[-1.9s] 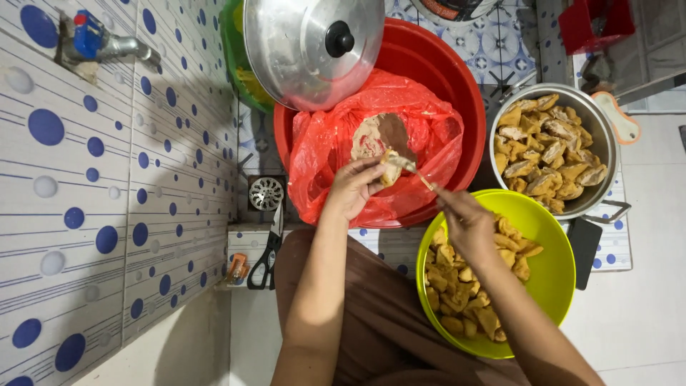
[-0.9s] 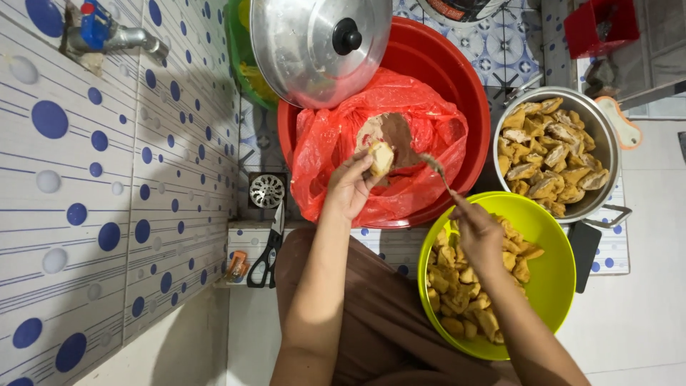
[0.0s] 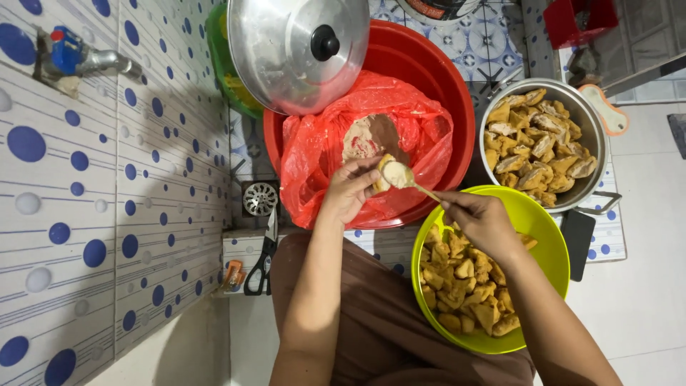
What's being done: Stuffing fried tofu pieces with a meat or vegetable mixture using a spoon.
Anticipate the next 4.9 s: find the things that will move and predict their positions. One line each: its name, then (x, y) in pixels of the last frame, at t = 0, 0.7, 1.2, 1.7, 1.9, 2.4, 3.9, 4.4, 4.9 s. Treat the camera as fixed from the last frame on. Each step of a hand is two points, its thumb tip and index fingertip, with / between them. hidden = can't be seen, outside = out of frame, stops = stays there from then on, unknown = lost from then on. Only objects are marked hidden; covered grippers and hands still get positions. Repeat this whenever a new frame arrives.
metal spoon: (415, 186) (407, 154) (395, 157) (610, 129) (627, 146) (616, 166) outside outside outside
fried tofu piece: (385, 174) (388, 181) (395, 189) (587, 160) (605, 170) (574, 189) stops
left hand: (378, 172)/(378, 158) (377, 172)/(381, 167) (384, 179)/(392, 173) (370, 164)/(384, 156) (367, 162)/(380, 153) (365, 162)/(377, 153) (438, 288)/(442, 276) (476, 324)/(492, 321) (489, 339)/(495, 316)
right hand: (449, 209)/(436, 196) (414, 198)/(416, 158) (404, 200)/(407, 175) (570, 170)/(593, 155) (604, 182)/(623, 166) (594, 200)/(620, 178) outside outside outside

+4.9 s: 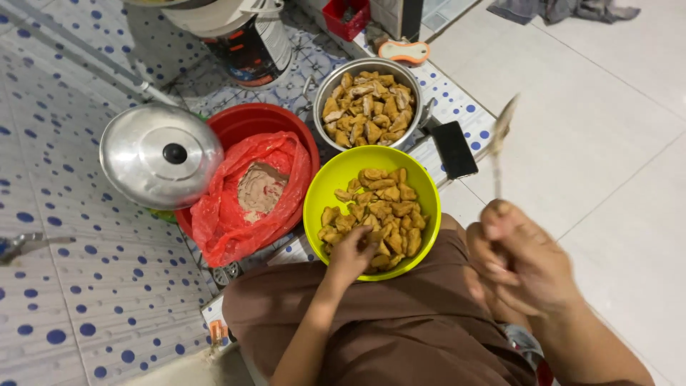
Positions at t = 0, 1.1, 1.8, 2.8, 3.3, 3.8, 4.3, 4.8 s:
metal spoon: (497, 155) (390, 240) (370, 245) (248, 174) (269, 186) (278, 190) (265, 185) (246, 197)
fried tofu piece: hidden (387, 270) (371, 273) (256, 202) (222, 203) (222, 205) (220, 205) (230, 208)
left hand: (373, 246)/(372, 229) (384, 282)/(384, 260) (364, 282)/(362, 264) (253, 205)/(253, 203) (222, 207)/(216, 206) (221, 209)/(216, 209) (217, 209)/(216, 209) (226, 210)/(227, 209)
right hand: (503, 225)/(493, 241) (395, 278)/(391, 269) (382, 281)/(376, 273) (265, 196)/(267, 188) (277, 183)/(279, 184) (286, 183)/(285, 180) (272, 186)/(273, 185) (263, 196)/(255, 193)

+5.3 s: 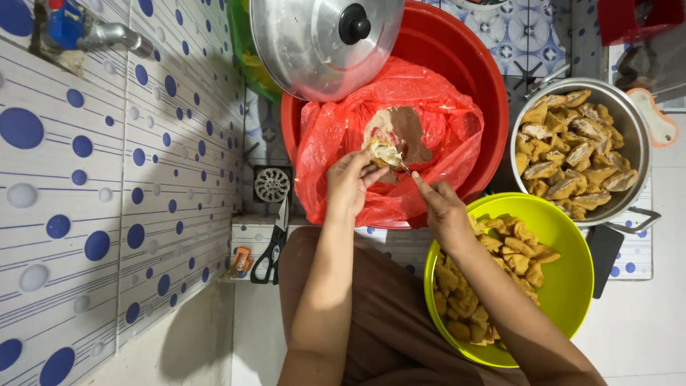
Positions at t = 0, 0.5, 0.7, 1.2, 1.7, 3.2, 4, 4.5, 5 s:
metal spoon: (402, 165) (419, 176) (440, 169) (414, 178) (420, 173) (412, 177) (435, 173) (451, 154) (427, 157)
fried tofu piece: (382, 154) (376, 151) (376, 148) (388, 153) (384, 154) (391, 161) (405, 168) (414, 171) (426, 185)
left hand: (370, 153)/(370, 153) (362, 150)/(364, 150) (368, 148)/(364, 145) (385, 157)/(379, 153) (382, 156)/(376, 152) (375, 159)/(375, 159) (397, 163)/(396, 151) (408, 169)/(409, 154) (415, 170)/(424, 166)
right hand: (428, 195)/(413, 176) (449, 209)/(429, 186) (461, 201)/(450, 182) (438, 199)/(427, 185) (447, 198)/(435, 184) (434, 210)/(421, 191) (472, 196)/(455, 182) (459, 193)/(461, 167) (439, 196)/(441, 177)

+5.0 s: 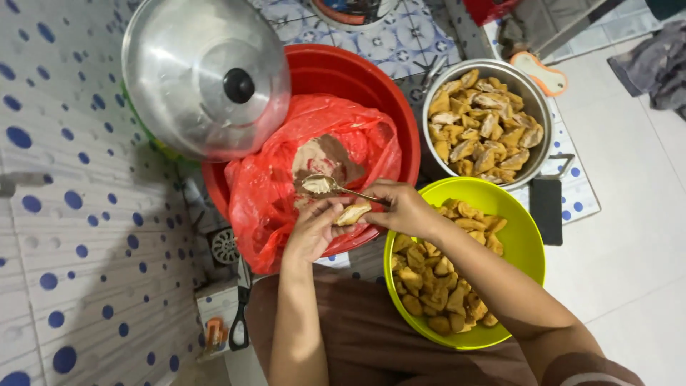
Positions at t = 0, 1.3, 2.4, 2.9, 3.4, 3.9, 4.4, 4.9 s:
metal spoon: (342, 190) (494, 78) (486, 286) (485, 296) (477, 295) (480, 325) (425, 298) (324, 178)
fried tofu piece: (353, 213) (485, 112) hidden hidden hidden hidden hidden hidden
fried tofu piece: hidden hidden (447, 302) (470, 323) (471, 333) (466, 360) (416, 338) (321, 227)
left hand: (340, 203)/(349, 197) (320, 193)/(324, 183) (445, 306)/(442, 286) (473, 348)/(463, 314) (468, 349)/(469, 322) (455, 359)/(461, 339) (406, 334)/(403, 321) (319, 233)/(312, 224)
right hand: (365, 220)/(359, 202) (474, 110)/(487, 98) (473, 328)/(468, 307) (476, 336)/(471, 326) (483, 340)/(474, 324) (487, 373)/(478, 353) (437, 338)/(433, 324) (349, 197)/(343, 188)

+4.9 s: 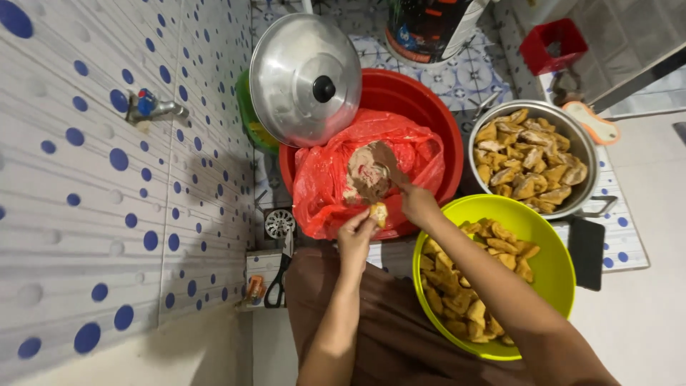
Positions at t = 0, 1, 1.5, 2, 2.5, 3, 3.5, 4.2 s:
metal spoon: (384, 178) (364, 173) (392, 172) (392, 208) (391, 217) (405, 222) (401, 225) (408, 224)
fried tofu piece: (377, 213) (364, 206) (362, 208) (372, 210) stops
left hand: (376, 217)/(370, 210) (360, 210)/(353, 204) (358, 212)/(352, 206) (363, 212)/(363, 208) (358, 213)/(362, 213) (352, 213)/(358, 212) (363, 216)/(357, 207) (361, 217)/(355, 209)
right hand: (403, 197)/(398, 190) (375, 186)/(377, 186) (417, 180)/(404, 176) (418, 231)/(405, 217) (424, 237)/(402, 217) (440, 242)/(416, 222) (426, 239)/(415, 228) (436, 240)/(422, 232)

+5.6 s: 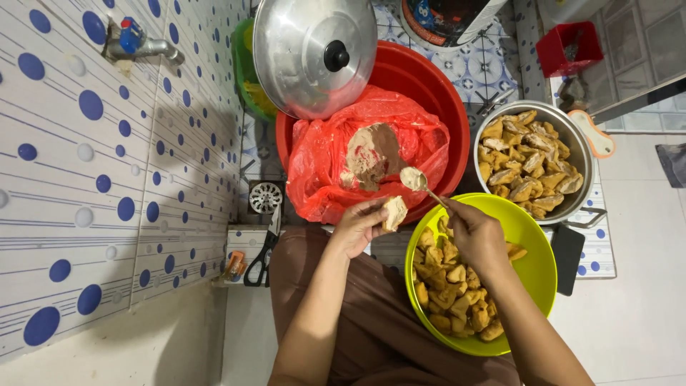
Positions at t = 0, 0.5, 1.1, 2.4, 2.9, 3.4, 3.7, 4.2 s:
metal spoon: (430, 192) (411, 206) (451, 188) (642, 155) (595, 265) (539, 325) (506, 322) (489, 337)
fried tofu piece: (393, 212) (408, 230) (453, 210) (585, 182) stops
fried tofu piece: hidden hidden hidden hidden hidden hidden (454, 315) (469, 359)
left hand: (386, 210)/(387, 199) (399, 216)/(403, 214) (392, 210)/(400, 204) (385, 204)/(392, 194) (395, 217)/(405, 208) (440, 290)/(438, 285) (461, 316)/(462, 308) (469, 358)/(471, 340)
right hand: (456, 217)/(443, 202) (416, 242)/(417, 206) (458, 224)/(464, 202) (628, 161)/(629, 171) (569, 281)/(572, 284) (517, 347)/(520, 342) (487, 352)/(490, 346) (473, 367)/(474, 357)

